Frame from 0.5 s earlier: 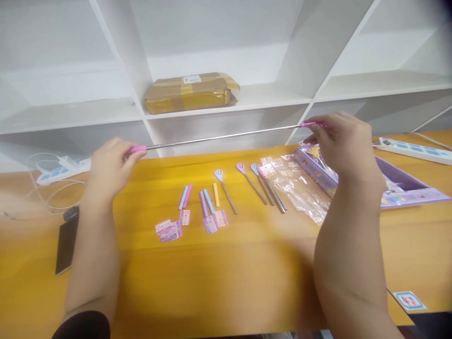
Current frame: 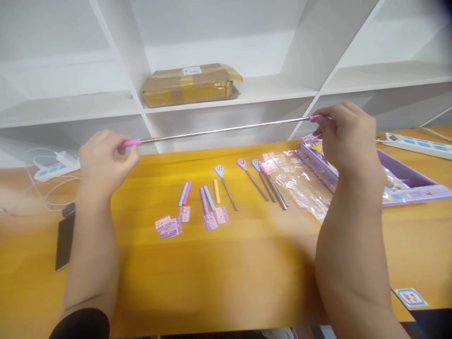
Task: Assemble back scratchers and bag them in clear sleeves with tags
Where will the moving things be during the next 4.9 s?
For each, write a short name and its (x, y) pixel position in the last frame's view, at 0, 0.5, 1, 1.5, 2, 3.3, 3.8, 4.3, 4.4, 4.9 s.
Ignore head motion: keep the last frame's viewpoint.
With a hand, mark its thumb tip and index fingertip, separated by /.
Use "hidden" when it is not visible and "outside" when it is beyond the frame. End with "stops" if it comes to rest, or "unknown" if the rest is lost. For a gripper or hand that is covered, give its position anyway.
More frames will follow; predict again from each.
pink telescopic back scratcher: (219, 131) (197, 157) (194, 164) (188, 168) (186, 172) (206, 133) (206, 131) (202, 132) (201, 135) (192, 155)
left hand: (132, 146)/(134, 145) (184, 161)/(186, 157) (184, 168)/(181, 170) (176, 170)/(175, 174) (179, 173)/(183, 179) (126, 148)/(120, 156) (125, 145)/(117, 150) (127, 148)/(113, 153) (136, 151)/(125, 155) (171, 164)/(170, 169)
right hand: (321, 118)/(308, 122) (231, 150)/(214, 155) (223, 164)/(218, 166) (212, 171)/(210, 174) (207, 176)/(208, 178) (313, 124)/(301, 126) (320, 121)/(307, 123) (309, 121)/(295, 124) (295, 125)/(281, 129) (243, 148)/(230, 149)

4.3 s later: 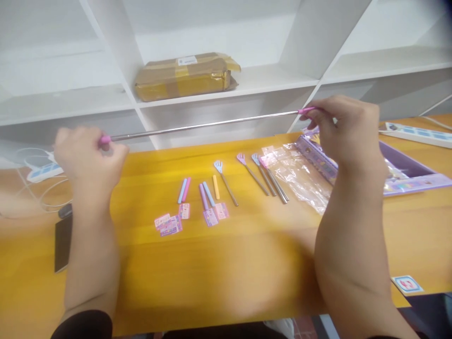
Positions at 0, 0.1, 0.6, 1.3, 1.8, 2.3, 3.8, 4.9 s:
pink telescopic back scratcher: (199, 126) (198, 130) (190, 151) (185, 167) (186, 167) (184, 164) (198, 125) (201, 123)
left hand: (121, 145)/(106, 151) (130, 148)/(118, 153) (167, 161)/(167, 166) (181, 170)/(179, 178) (182, 170)/(183, 176) (181, 168)/(186, 170) (99, 142)/(99, 143) (100, 144)/(104, 143)
right hand: (311, 112)/(296, 116) (296, 117)/(282, 121) (242, 143)/(229, 144) (209, 168)/(212, 173) (208, 171)/(214, 178) (212, 170)/(215, 176) (326, 116)/(314, 120) (337, 111)/(324, 107)

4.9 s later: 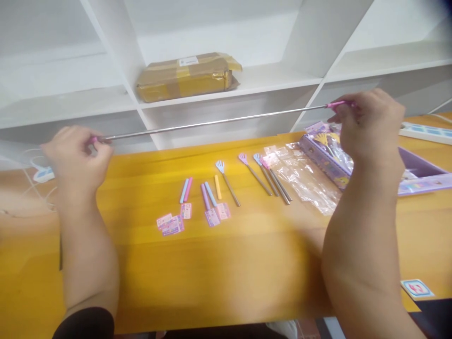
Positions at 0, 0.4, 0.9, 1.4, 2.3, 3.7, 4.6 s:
pink telescopic back scratcher: (202, 123) (200, 125) (199, 126) (186, 168) (199, 176) (196, 175) (206, 183)
left hand: (104, 145)/(107, 144) (102, 146)/(105, 147) (98, 146)/(103, 143) (177, 172)/(183, 165) (196, 181)/(193, 189) (196, 181)/(193, 183) (224, 185)/(223, 192)
right hand: (342, 110)/(328, 106) (335, 108)/(321, 107) (335, 109)/(320, 108) (229, 155)/(216, 156) (224, 159)/(221, 162) unknown

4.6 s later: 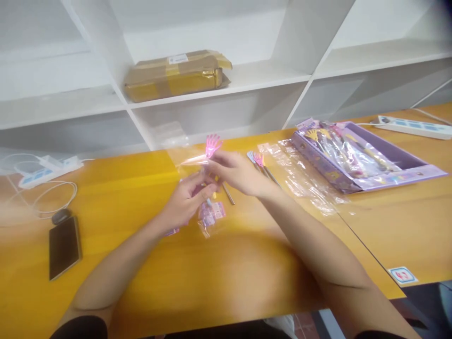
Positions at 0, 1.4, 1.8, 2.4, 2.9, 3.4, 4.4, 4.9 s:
pink telescopic back scratcher: (198, 184) (209, 170) (208, 170) (172, 159) (162, 153) (151, 156) (170, 149) (173, 146)
clear plastic sleeve: (192, 174) (141, 156) (136, 153) (139, 152) (125, 148) (125, 148) (163, 139) (164, 134)
left hand: (215, 185)/(215, 192) (167, 149)/(174, 152) (187, 160)/(184, 157) (192, 163)/(189, 161) (169, 151)/(176, 151) (189, 165)/(202, 173) (197, 166)/(199, 168) (199, 169)/(199, 182)
right hand: (200, 160)/(210, 170) (196, 167)/(206, 163) (196, 168)/(206, 161) (201, 160)/(207, 175) (208, 158)/(216, 161) (192, 171)/(204, 174) (201, 183)/(202, 184) (200, 178)/(204, 181)

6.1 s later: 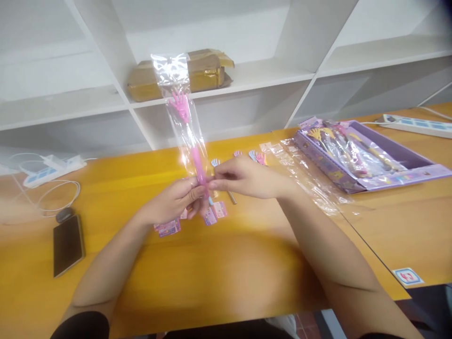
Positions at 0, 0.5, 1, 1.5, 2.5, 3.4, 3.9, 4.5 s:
pink telescopic back scratcher: (192, 146) (193, 143) (193, 140) (186, 140) (192, 137) (182, 182) (185, 187) (185, 191)
clear plastic sleeve: (185, 122) (188, 130) (188, 127) (176, 124) (186, 122) (181, 174) (185, 175) (185, 178)
pink paper tag: (220, 209) (220, 209) (220, 209) (220, 209) (220, 209) (220, 209) (221, 211) (225, 177)
left hand: (209, 187)/(208, 204) (207, 181)/(200, 199) (205, 178)/(203, 191) (207, 184)/(210, 192) (202, 180)/(201, 184) (180, 151)/(174, 154) (183, 157)/(175, 145) (185, 165)/(190, 155)
right hand: (204, 188)/(230, 188) (202, 188)/(204, 198) (204, 177)/(207, 192) (204, 181)/(209, 194) (208, 175)/(217, 186) (227, 214)/(223, 206) (229, 219)/(223, 207) (218, 178)/(218, 187)

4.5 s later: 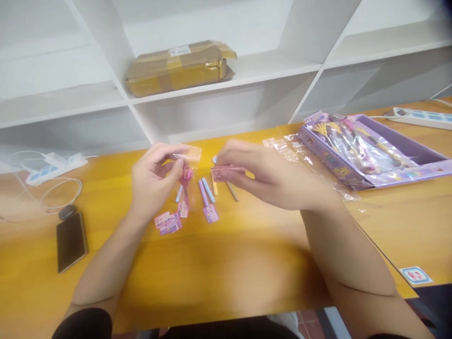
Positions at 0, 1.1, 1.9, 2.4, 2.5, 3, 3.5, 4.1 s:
pink telescopic back scratcher: (185, 188) (198, 199) (201, 199) (196, 209) (196, 210) (205, 212) (215, 228) (204, 229)
clear plastic sleeve: (185, 175) (196, 190) (200, 189) (195, 193) (195, 196) (202, 210) (208, 220) (197, 219)
pink paper tag: hidden (197, 178) (206, 164) (198, 170) (198, 174) (200, 190) (205, 207) (191, 226)
left hand: (185, 161)/(189, 151) (184, 163)/(190, 165) (182, 163)/(181, 166) (177, 167)/(172, 170) (176, 171)/(174, 170) (186, 184)/(188, 186) (196, 186)/(191, 195) (186, 182)/(187, 183)
right hand: (219, 174)/(219, 184) (202, 181)/(204, 189) (210, 170)/(207, 170) (219, 172)/(208, 175) (218, 175)/(208, 181) (221, 186)/(205, 188) (220, 201)/(205, 206) (208, 218)/(207, 221)

